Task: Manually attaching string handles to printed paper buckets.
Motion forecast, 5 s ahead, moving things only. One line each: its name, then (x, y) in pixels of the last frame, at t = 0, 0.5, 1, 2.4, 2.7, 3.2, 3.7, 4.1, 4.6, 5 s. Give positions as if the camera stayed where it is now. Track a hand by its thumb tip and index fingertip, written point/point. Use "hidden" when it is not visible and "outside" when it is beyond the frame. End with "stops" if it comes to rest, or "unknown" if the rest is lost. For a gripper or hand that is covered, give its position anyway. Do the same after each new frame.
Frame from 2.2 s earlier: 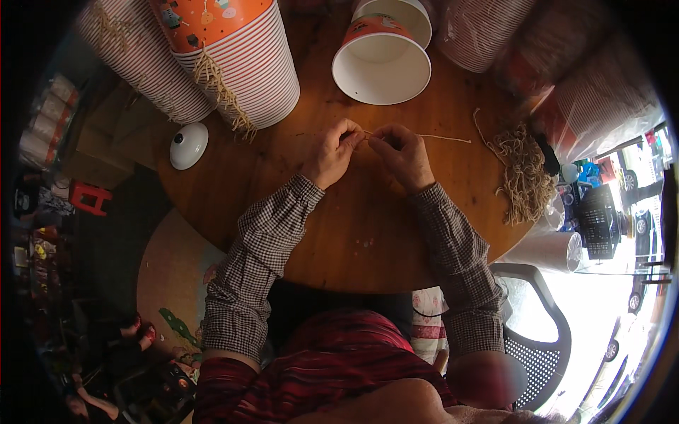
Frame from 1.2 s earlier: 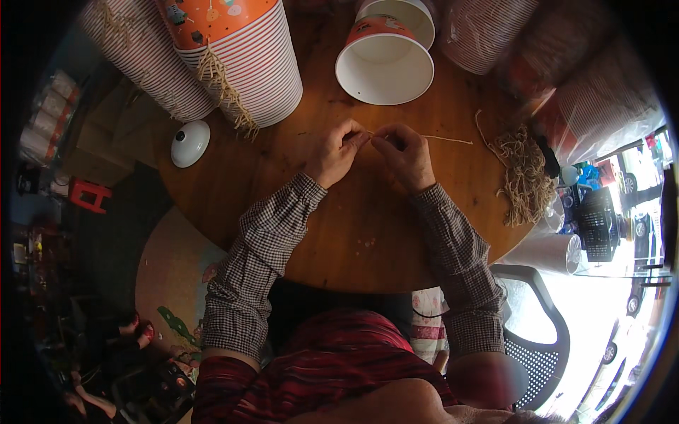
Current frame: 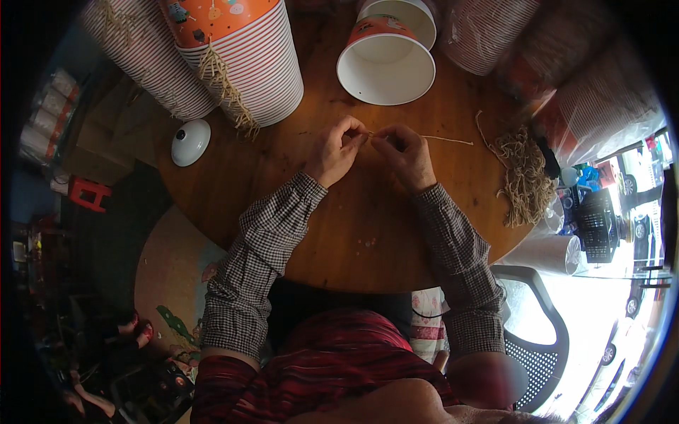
orange printed paper bucket: (386, 60) (386, 60) (386, 60) (355, 88) (368, 83) (367, 77) (362, 77) stops
left hand: (366, 134)/(362, 130) (365, 129)/(361, 125) (374, 136)/(370, 128) (372, 134)/(377, 114) (365, 133)/(372, 118) (359, 131)/(356, 119) (361, 122)/(359, 109) (359, 121)/(357, 111) (359, 121)/(359, 100) (358, 121)/(357, 102)
right hand: (378, 140)/(382, 141) (438, 109)/(437, 108) (435, 67)/(430, 66) (400, 126)/(395, 127) (412, 120)/(407, 120) (391, 127)/(389, 127) (390, 127)/(386, 127) (381, 131)/(378, 130) (383, 130)/(381, 130) (378, 132)/(375, 130)

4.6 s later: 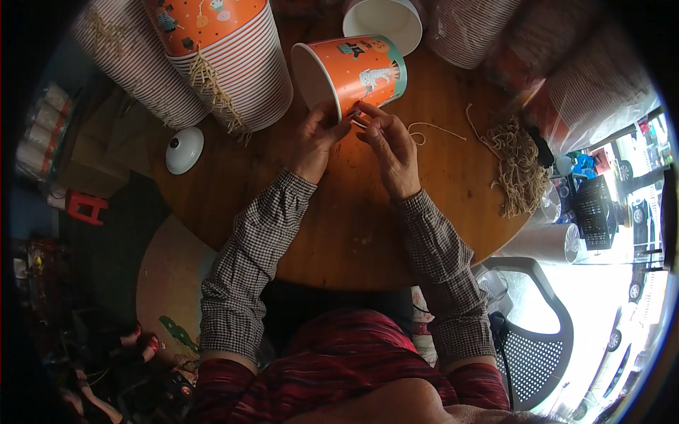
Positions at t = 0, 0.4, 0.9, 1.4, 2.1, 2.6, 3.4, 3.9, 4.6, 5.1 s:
orange printed paper bucket: (349, 73) (346, 74) (345, 77) (352, 78) (353, 80) (353, 81) (355, 81) (357, 81) (376, 84) (350, 80)
left hand: (349, 121)/(348, 100) (348, 121)/(346, 102) (353, 126)/(351, 107) (353, 124)/(351, 110) (355, 129)/(351, 112) (361, 130)/(360, 108) (365, 132)/(363, 112) (365, 131)/(364, 112) (359, 132)/(362, 119) (357, 128)/(355, 123)

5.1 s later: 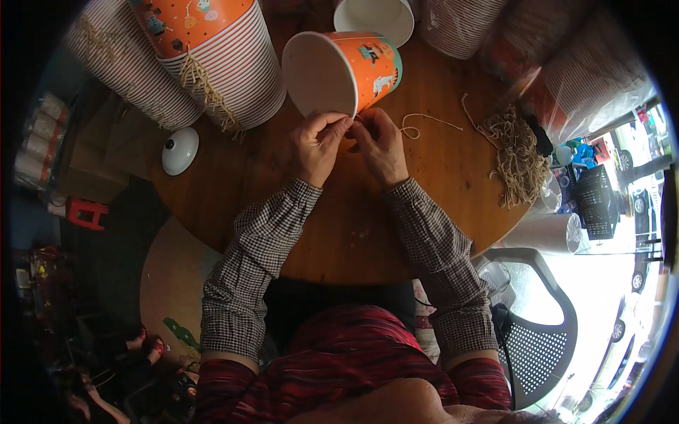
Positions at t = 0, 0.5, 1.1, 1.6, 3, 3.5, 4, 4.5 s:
orange printed paper bucket: (343, 73) (343, 64) (356, 62) (362, 65) (350, 64) (343, 63) (337, 62) (344, 67)
piece of tan string: (407, 127) (412, 116) (403, 113) (411, 118) (390, 129) (393, 121) (388, 115) (395, 116)
left hand: (351, 121)/(348, 116) (391, 104)/(389, 97) (386, 106)/(386, 99) (389, 115)/(390, 99) (375, 112)/(378, 100) (375, 110)/(376, 99) (362, 106)/(370, 95) (380, 115)/(381, 105)
right hand: (354, 124)/(357, 119) (379, 119)/(376, 113) (380, 138)/(381, 127) (398, 113)/(397, 108) (392, 110)/(390, 108) (394, 106)/(389, 107) (389, 114)/(386, 111) (400, 108)/(396, 105)

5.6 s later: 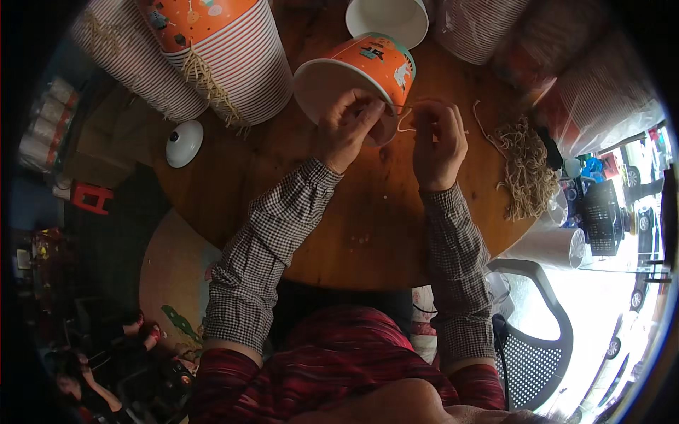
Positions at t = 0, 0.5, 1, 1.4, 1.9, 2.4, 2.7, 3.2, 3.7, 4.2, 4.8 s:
orange printed paper bucket: (356, 79) (359, 64) (361, 63) (366, 67) (371, 69) (372, 70) (369, 66) (365, 64) (369, 71) stops
piece of tan string: (404, 122) (395, 124) (387, 138) (391, 143) (393, 143) (402, 143) (387, 153) (385, 151) (393, 150) stops
left hand: (379, 102)/(380, 100) (384, 100)/(381, 98) (383, 101)/(384, 105) (390, 110)/(395, 111) (386, 108)/(394, 108) (392, 115)/(398, 115) (393, 113)/(398, 112) (385, 106)/(393, 106) (386, 106)/(395, 111) stops
right hand: (421, 110)/(421, 106) (398, 119)/(398, 112) (388, 125)/(388, 118) (402, 117)/(401, 111) (398, 120)/(399, 115) (411, 113)/(407, 108) (401, 119)/(399, 110) (400, 117)/(392, 114) (400, 115)/(396, 116) (398, 123)/(402, 122) (403, 117)/(403, 116)

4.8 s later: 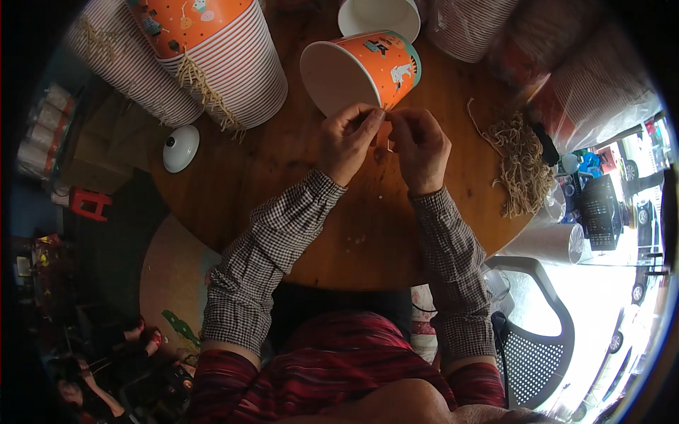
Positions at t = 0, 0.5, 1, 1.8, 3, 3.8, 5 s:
piece of tan string: (389, 148) (392, 149) (393, 146) (391, 148) (391, 145) (393, 145) (371, 121)
left hand: (380, 111)/(384, 114) (381, 113)/(385, 116) (384, 113)/(384, 111) (384, 117)/(382, 113) (380, 114)/(383, 113) (374, 112)/(374, 112) (360, 108)/(372, 113)
right hand: (396, 116)/(396, 115) (398, 118)/(396, 115) (394, 122)/(398, 119) (394, 122)/(392, 121) (392, 123)/(390, 115) (404, 117)/(404, 115) (381, 127)/(383, 126)

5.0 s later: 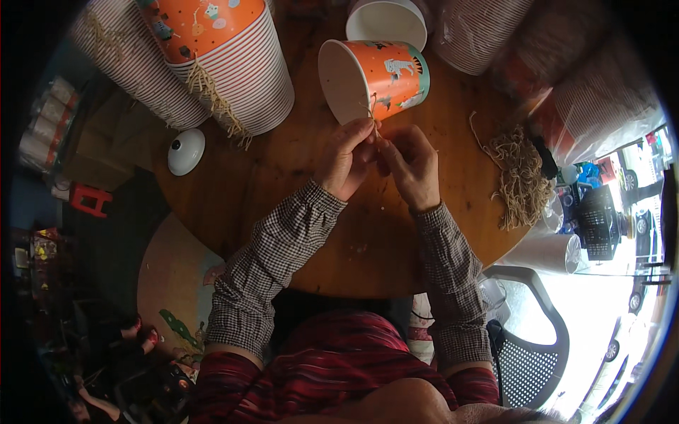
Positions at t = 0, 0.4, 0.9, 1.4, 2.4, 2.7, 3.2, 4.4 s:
orange printed paper bucket: (373, 81) (376, 80) (375, 81) (319, 109) (364, 110) (364, 104) (364, 105) (366, 99)
piece of tan string: (378, 135) (381, 143) (362, 164) (363, 161) (339, 198) (335, 176) (341, 190) (370, 145)
left hand: (368, 122)/(378, 127) (374, 126)/(384, 128) (364, 111)/(368, 114) (350, 110)/(347, 108) (337, 142)/(328, 145) (337, 145)/(341, 147) (337, 140)/(348, 147) (343, 153)/(363, 174)
right hand: (387, 141)/(389, 141) (387, 144)/(389, 145) (367, 190)/(363, 187) (358, 184)/(355, 179) (340, 178)/(335, 165) (344, 185)/(338, 177) (342, 173)/(333, 179) (387, 145)/(374, 150)

